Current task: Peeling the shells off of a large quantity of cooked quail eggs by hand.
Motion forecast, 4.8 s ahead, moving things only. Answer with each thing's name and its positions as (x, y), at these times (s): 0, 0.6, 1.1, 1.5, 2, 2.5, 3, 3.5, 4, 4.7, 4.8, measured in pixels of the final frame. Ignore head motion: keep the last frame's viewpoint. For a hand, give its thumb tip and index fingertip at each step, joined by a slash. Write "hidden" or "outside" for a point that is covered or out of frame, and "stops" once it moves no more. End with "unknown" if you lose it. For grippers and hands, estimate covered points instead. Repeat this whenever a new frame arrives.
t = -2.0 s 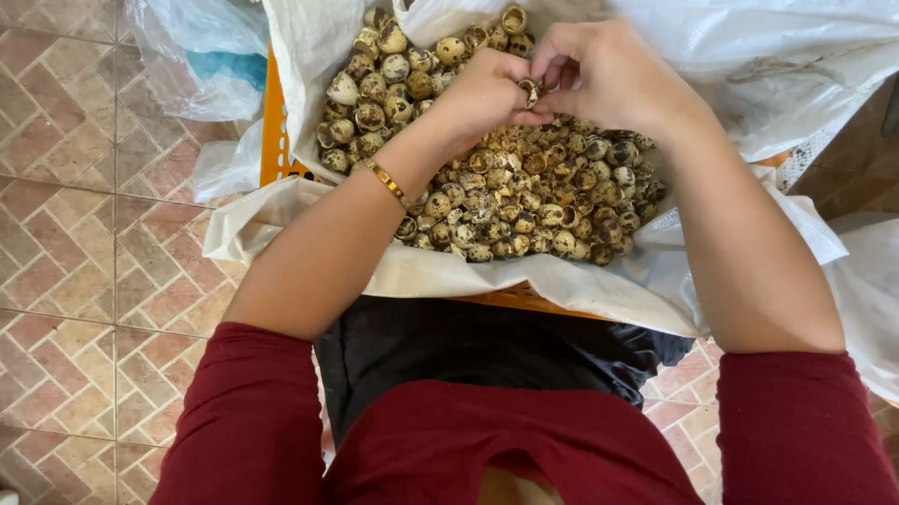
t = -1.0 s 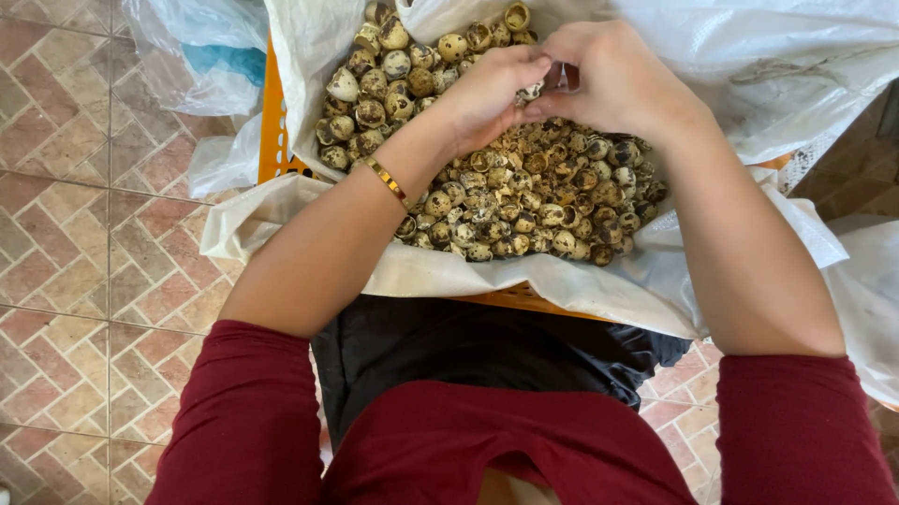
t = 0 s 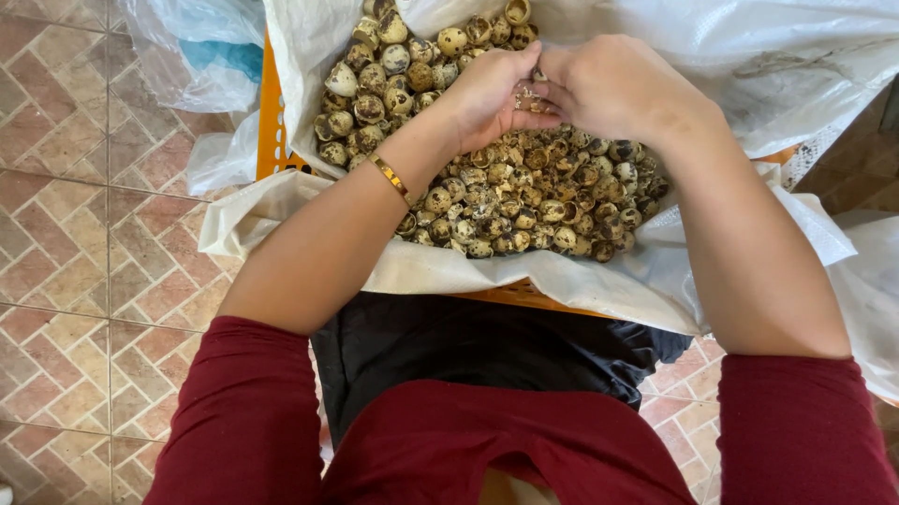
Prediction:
speckled quail eggshell: (537, 79) (532, 85) (533, 76) (519, 88) (533, 97) (541, 86) (550, 73) (548, 72) (550, 71) (552, 70) (542, 61)
left hand: (542, 47)/(564, 70) (563, 62)/(572, 58) (550, 81)/(571, 87) (537, 61)/(523, 92) (560, 75)/(534, 55) (549, 75)/(545, 107) (549, 68)/(533, 103) (548, 61)/(549, 97) (553, 67)/(544, 98) (555, 73)/(568, 75) (549, 79)/(559, 85)
right hand: (542, 86)/(570, 99) (571, 32)/(569, 52) (593, 19)/(586, 4) (587, 21)/(597, 24) (582, 28)/(594, 28) (578, 31)/(573, 13) (576, 29)/(572, 11) (576, 32)/(562, 9) (542, 91)/(550, 69) (554, 63)/(554, 57) (552, 68)/(539, 61)

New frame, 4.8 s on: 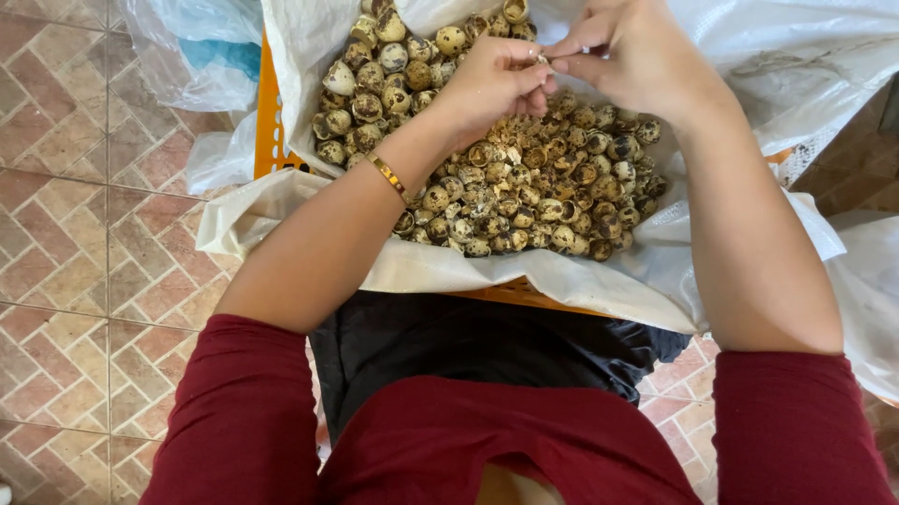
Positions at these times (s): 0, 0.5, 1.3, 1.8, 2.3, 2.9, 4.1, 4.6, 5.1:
speckled quail eggshell: (541, 59) (540, 64) (542, 101) (552, 108) hidden hidden hidden (543, 60) (542, 72)
left hand: (548, 77)/(559, 83) (541, 67)/(542, 87) (556, 94)/(552, 112) (561, 103)/(569, 104) (540, 71)/(552, 88) (565, 75)/(545, 112) (546, 50)/(546, 92) (551, 37)/(519, 94) (540, 68)/(567, 63)
right hand: (551, 66)/(538, 59) (563, 28)/(542, 43) (554, 105)/(544, 57) outside/(591, 27) outside/(569, 1) outside/(567, 6) stops

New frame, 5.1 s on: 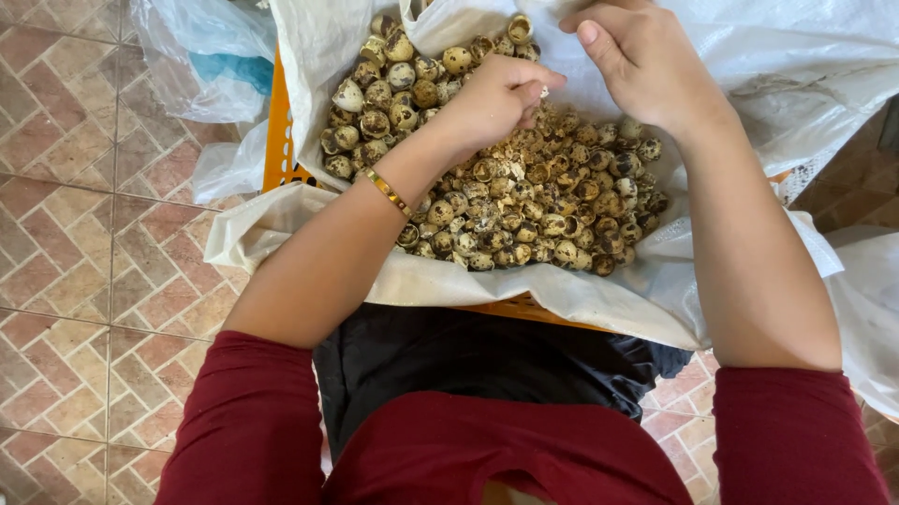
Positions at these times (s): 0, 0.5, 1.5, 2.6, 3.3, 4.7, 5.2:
speckled quail eggshell: (544, 91) (548, 88) (558, 82) (538, 99) hidden (543, 112) (556, 115)
left hand: (542, 88)/(568, 83) (563, 95)/(556, 106) (557, 93)/(572, 93) (547, 73)/(552, 96) (541, 89)/(563, 73) (559, 119)/(576, 118) (563, 117)/(585, 113)

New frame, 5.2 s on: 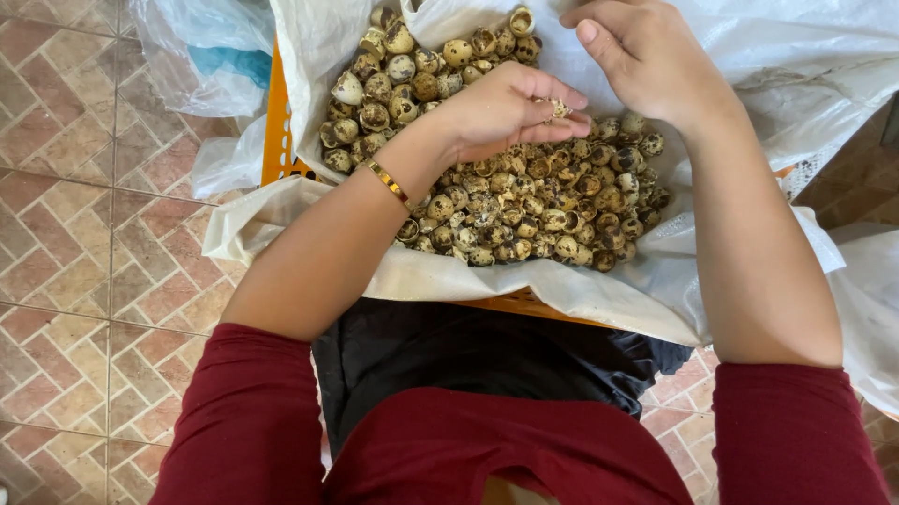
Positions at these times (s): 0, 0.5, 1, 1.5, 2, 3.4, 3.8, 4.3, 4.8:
speckled quail eggshell: (558, 108) (542, 95) hidden hidden hidden hidden hidden hidden hidden
handful of crushed eggshells: hidden hidden hidden hidden hidden (522, 111) (521, 98) (524, 99) (528, 92)
left hand: (564, 109)/(586, 106) (556, 109)/(577, 99) (562, 62)/(560, 102) (529, 56)/(555, 67) (545, 39)/(545, 76) (525, 21)/(549, 32) (527, 17)/(569, 53) (554, 74)/(560, 80) (535, 65)/(549, 93)
right hand: (575, 24)/(567, 24) (578, 23)/(567, 23) (579, 24)/(566, 23) (579, 25)/(567, 23) (582, 23)/(566, 24) (530, 122)/(526, 112) (522, 123)/(529, 86) (543, 61)/(551, 75) (545, 56)/(546, 91)

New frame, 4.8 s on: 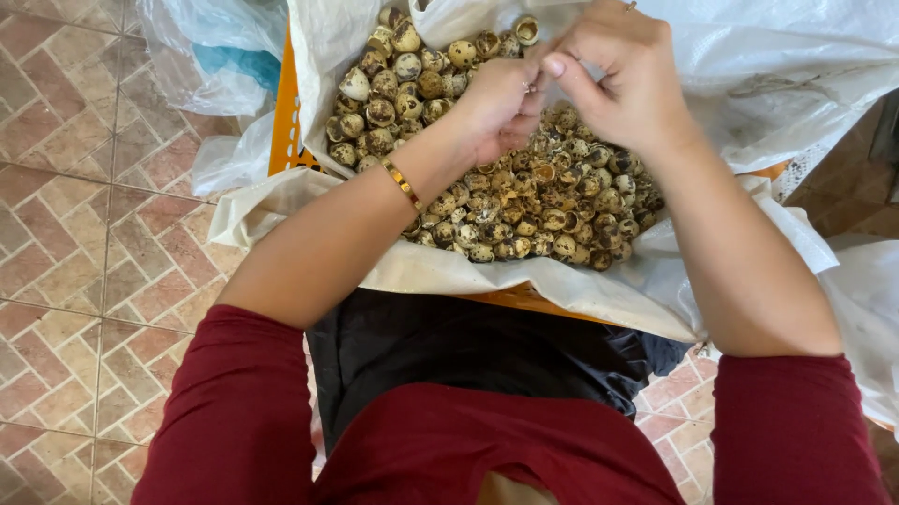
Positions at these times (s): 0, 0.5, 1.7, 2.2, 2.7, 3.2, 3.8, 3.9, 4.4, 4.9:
handful of crushed eggshells: (530, 90) hidden (574, 44) (553, 77) (535, 107) (538, 103) (555, 99) (560, 91) (558, 63) (553, 89)
left hand: (536, 64)/(549, 91) (554, 41)/(589, 42) outside (543, 26)/(595, 96) (547, 56)/(564, 44) (545, 58)/(573, 54) (565, 92)/(582, 106) (559, 97)/(569, 118) (575, 74)/(555, 119) (561, 57)/(544, 108)
right hand: (547, 52)/(548, 87) (546, 76)/outside (562, 47)/(544, 64) (587, 23)/(591, 100) (550, 65)/(531, 41) (573, 30)/(550, 20) (580, 17)/(562, 62) (576, 43)/(555, 77) (541, 70)/(526, 51) (552, 72)/(544, 92)

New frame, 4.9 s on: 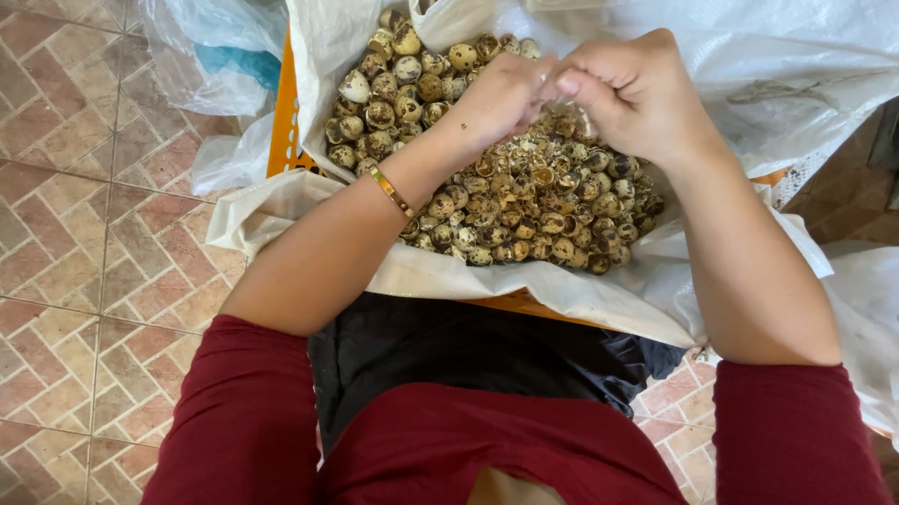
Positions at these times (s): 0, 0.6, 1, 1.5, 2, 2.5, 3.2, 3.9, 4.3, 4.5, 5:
handful of crushed eggshells: (556, 93) (561, 50) (559, 46) (531, 38) (539, 73) (561, 60) (546, 91) (537, 77) (541, 81) (537, 90) hidden
left hand: (564, 61)/(547, 112) (544, 44)/(550, 62) (557, 47)/(538, 93) (527, 14)/(531, 56) (564, 25)/(534, 77) (558, 58)/(572, 46) (571, 74)/(566, 78) (564, 36)/(523, 70) (561, 46)/(533, 83) (551, 75)/(549, 85) (546, 38)/(554, 52)
right hand: (556, 76)/(547, 96) (554, 63)/(540, 53) (564, 43)/(567, 63) (576, 55)/(544, 45) (565, 50)/(582, 74) (570, 62)/(556, 47) (543, 80)/(555, 59) (542, 90)/(543, 82) (545, 109)/(551, 108) (552, 130)/(561, 122) (541, 137)/(556, 137)

